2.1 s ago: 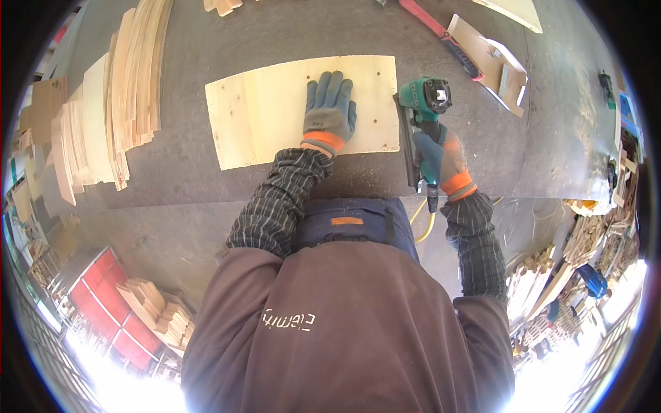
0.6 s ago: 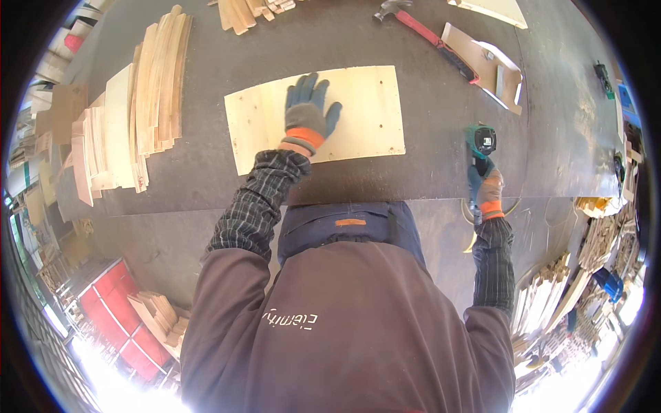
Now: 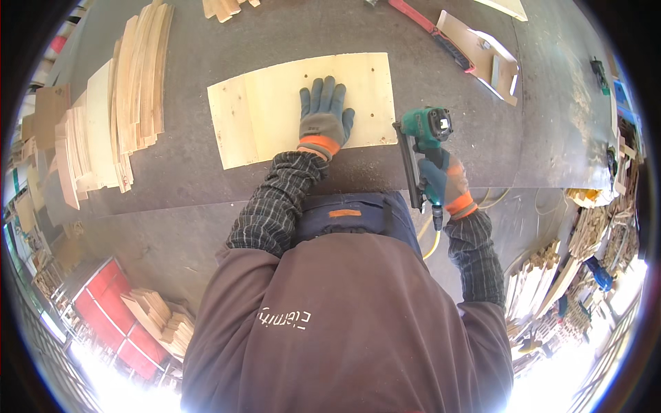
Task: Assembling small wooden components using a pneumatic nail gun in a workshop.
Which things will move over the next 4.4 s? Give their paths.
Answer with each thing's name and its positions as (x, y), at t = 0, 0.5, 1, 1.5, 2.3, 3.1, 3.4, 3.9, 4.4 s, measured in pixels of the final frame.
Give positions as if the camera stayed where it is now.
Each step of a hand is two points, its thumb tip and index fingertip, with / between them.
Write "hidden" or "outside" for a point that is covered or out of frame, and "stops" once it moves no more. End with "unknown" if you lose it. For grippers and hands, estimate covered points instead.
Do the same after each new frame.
teal pneumatic nail gun: (426, 148) (423, 147) (470, 139) (470, 147) stops
plywood panel with dark knots: (302, 108) (302, 108) (302, 108) (310, 112) (326, 130) (332, 130) (331, 131) (317, 136) (309, 140)
long narrow wooden strip: hidden hidden hidden hidden hidden (134, 86) (132, 86) (213, 49) (289, 79)
left hand: (352, 111)/(342, 85) (353, 110)/(344, 85) (354, 116)/(345, 92) (239, 136)/(220, 131) (205, 139)/(199, 138) (160, 126)/(152, 127) (157, 124)/(151, 126) (186, 133)/(193, 128) (213, 112)/(214, 103)
right hand: (426, 164)/(420, 151) (420, 163)/(418, 151) (465, 151)/(473, 136) (418, 144)/(431, 126) (410, 147)/(414, 134) (413, 153)/(422, 140) (414, 153)/(423, 141) (410, 136)/(427, 120) (424, 98)/(437, 87)

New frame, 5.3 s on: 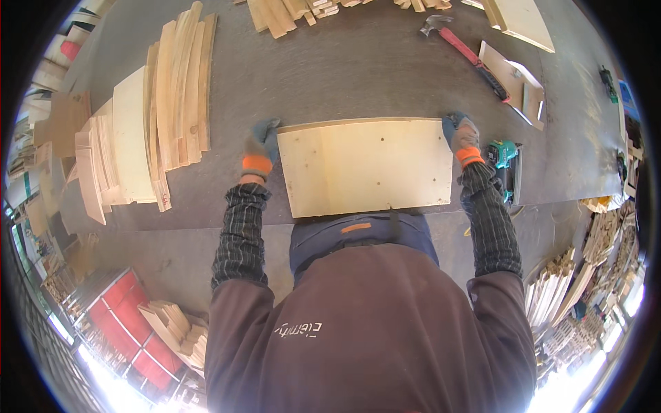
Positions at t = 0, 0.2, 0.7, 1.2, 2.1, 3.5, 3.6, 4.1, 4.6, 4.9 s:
long narrow wooden strip: (362, 121) (362, 124) (363, 131) (363, 133) (367, 136) hidden hidden hidden hidden hidden
left hand: (279, 132)/(280, 125) (281, 143)/(279, 136) (283, 149)/(276, 148) (281, 153)/(276, 153) (279, 158)/(272, 159) (381, 136)/(378, 126) (380, 135)/(377, 125) (277, 151)/(271, 150) (281, 155)/(280, 159) (282, 155)/(278, 158)
right hand: (449, 120)/(451, 116) (450, 123)/(451, 118) (444, 132)/(450, 125) (441, 134)/(451, 125) (441, 136)/(452, 129) (438, 131)/(451, 127) stops

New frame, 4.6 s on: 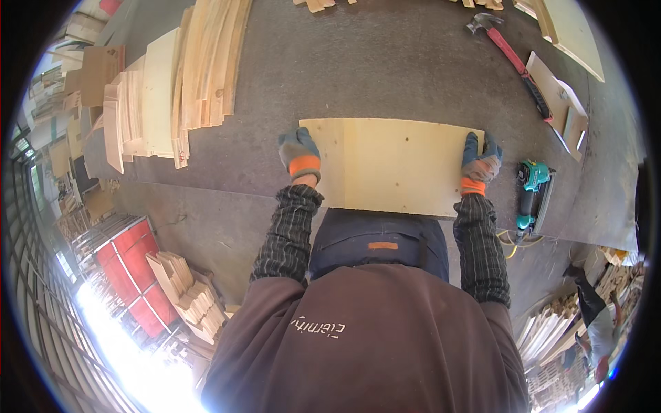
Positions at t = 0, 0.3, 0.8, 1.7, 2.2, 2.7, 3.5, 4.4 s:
teal pneumatic nail gun: (532, 191) (532, 191) (532, 191) (528, 188) (523, 189) (505, 172) (466, 181) (336, 137)
plywood panel with dark knots: (390, 165) (391, 165) (391, 164) (399, 161) (396, 164) (394, 165) (379, 165) (373, 170)
left hand: (306, 129)/(305, 133) (306, 129)/(302, 132) (426, 129)/(424, 121) (423, 125)/(421, 122) (422, 125)/(421, 122) (425, 125)/(424, 124) (325, 121)/(324, 112) (315, 121)/(312, 114)
right hand: (474, 137)/(487, 135) (475, 137)/(488, 135) (472, 135)/(486, 134) (518, 201)/(541, 188) (520, 200)/(516, 189) (499, 183)/(495, 172) (459, 202)/(453, 181) (340, 155)/(340, 150)

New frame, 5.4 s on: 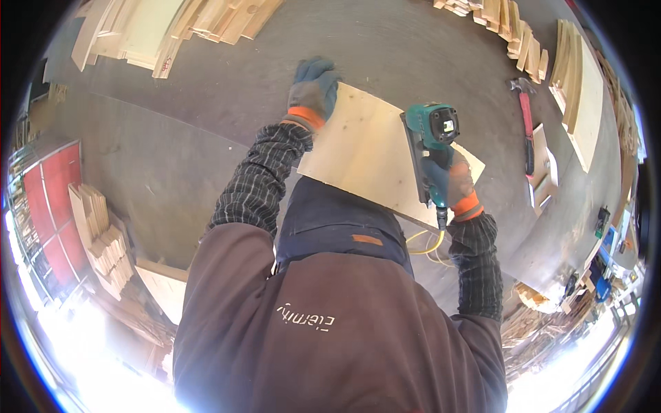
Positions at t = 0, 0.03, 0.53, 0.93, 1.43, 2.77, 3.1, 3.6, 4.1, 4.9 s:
teal pneumatic nail gun: (432, 148) (435, 150) (460, 173) (476, 187) (487, 195) (507, 215) stops
plywood panel with dark knots: (388, 153) (389, 154) (396, 158) (401, 160) (402, 161) (429, 184) (591, 216) (616, 156) (602, 123) (602, 123)
pale plywood panel: (150, 26) (150, 26) (150, 26) (150, 26) (150, 26) (150, 26) (150, 26) (150, 26) (150, 26) outside
left hand: (336, 82)/(339, 78) (336, 82)/(339, 78) (335, 82)/(337, 77) (334, 82)/(336, 77) (331, 81)/(334, 77) (324, 119)/(318, 124) (368, 79)/(368, 77) (321, 153)/(322, 149) (219, 108)/(217, 101) (179, 41)/(173, 49)
right hand: (428, 165)/(423, 157) (430, 167)/(426, 159) (455, 186)/(452, 178) (469, 196)/(467, 187) (481, 202)/(479, 190) (461, 220)/(450, 213) (531, 241)/(526, 221) (568, 157)/(564, 149) (475, 179)/(469, 176) (452, 227)/(450, 228)

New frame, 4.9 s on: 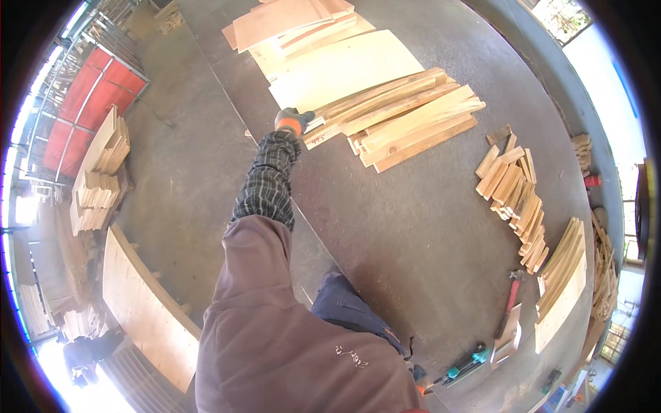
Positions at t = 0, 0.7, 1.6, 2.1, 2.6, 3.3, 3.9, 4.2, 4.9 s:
pale plywood panel: (346, 70) (337, 72) (444, 283) (453, 284) (477, 283) (456, 276) (451, 273) stops
long narrow wooden strip: hidden hidden (422, 119) (418, 118) (434, 159) (425, 288) (428, 296) (427, 296) hidden
left hand: (313, 115)/(301, 114) (298, 110)/(298, 117) (397, 277)/(390, 283) (377, 151)/(372, 129) (351, 184)/(352, 170) (392, 255)/(402, 241) (388, 249)/(395, 231) (390, 246)/(397, 232) (388, 243)/(393, 237)
right hand: (424, 361)/(421, 361) (428, 347)/(427, 346) (453, 318)/(447, 307) (456, 320)/(453, 312) (479, 323)/(479, 316) (453, 305)/(449, 299) (446, 335)/(461, 329) (447, 334)/(454, 326) (445, 330)/(447, 325)

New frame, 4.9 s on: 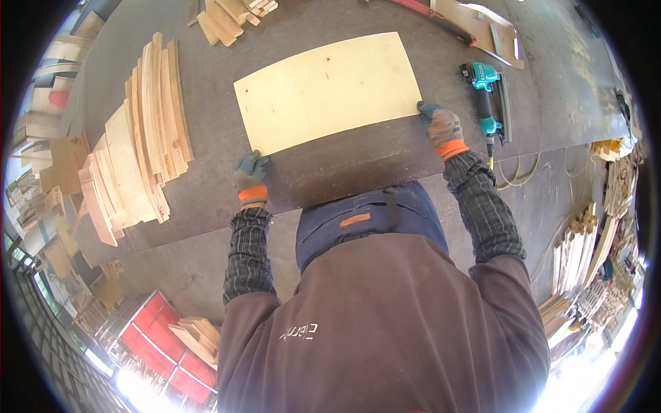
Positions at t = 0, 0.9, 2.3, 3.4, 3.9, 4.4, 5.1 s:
teal pneumatic nail gun: (486, 96) (486, 96) (459, 125) (431, 133) (304, 149) (267, 159) (316, 145)
pale plywood panel: (327, 90) (328, 89) (332, 88) (315, 95) stops
left hand: (265, 159)/(260, 152) (349, 133)/(339, 119) (389, 122)/(384, 112) (309, 137)/(302, 124) (273, 154)/(267, 143) stops
right hand: (423, 111)/(420, 105) (420, 110)/(422, 110) (464, 143)/(454, 135) (439, 147)/(434, 140) (326, 159)/(327, 156) (288, 167)/(294, 164) (334, 153)/(333, 150)

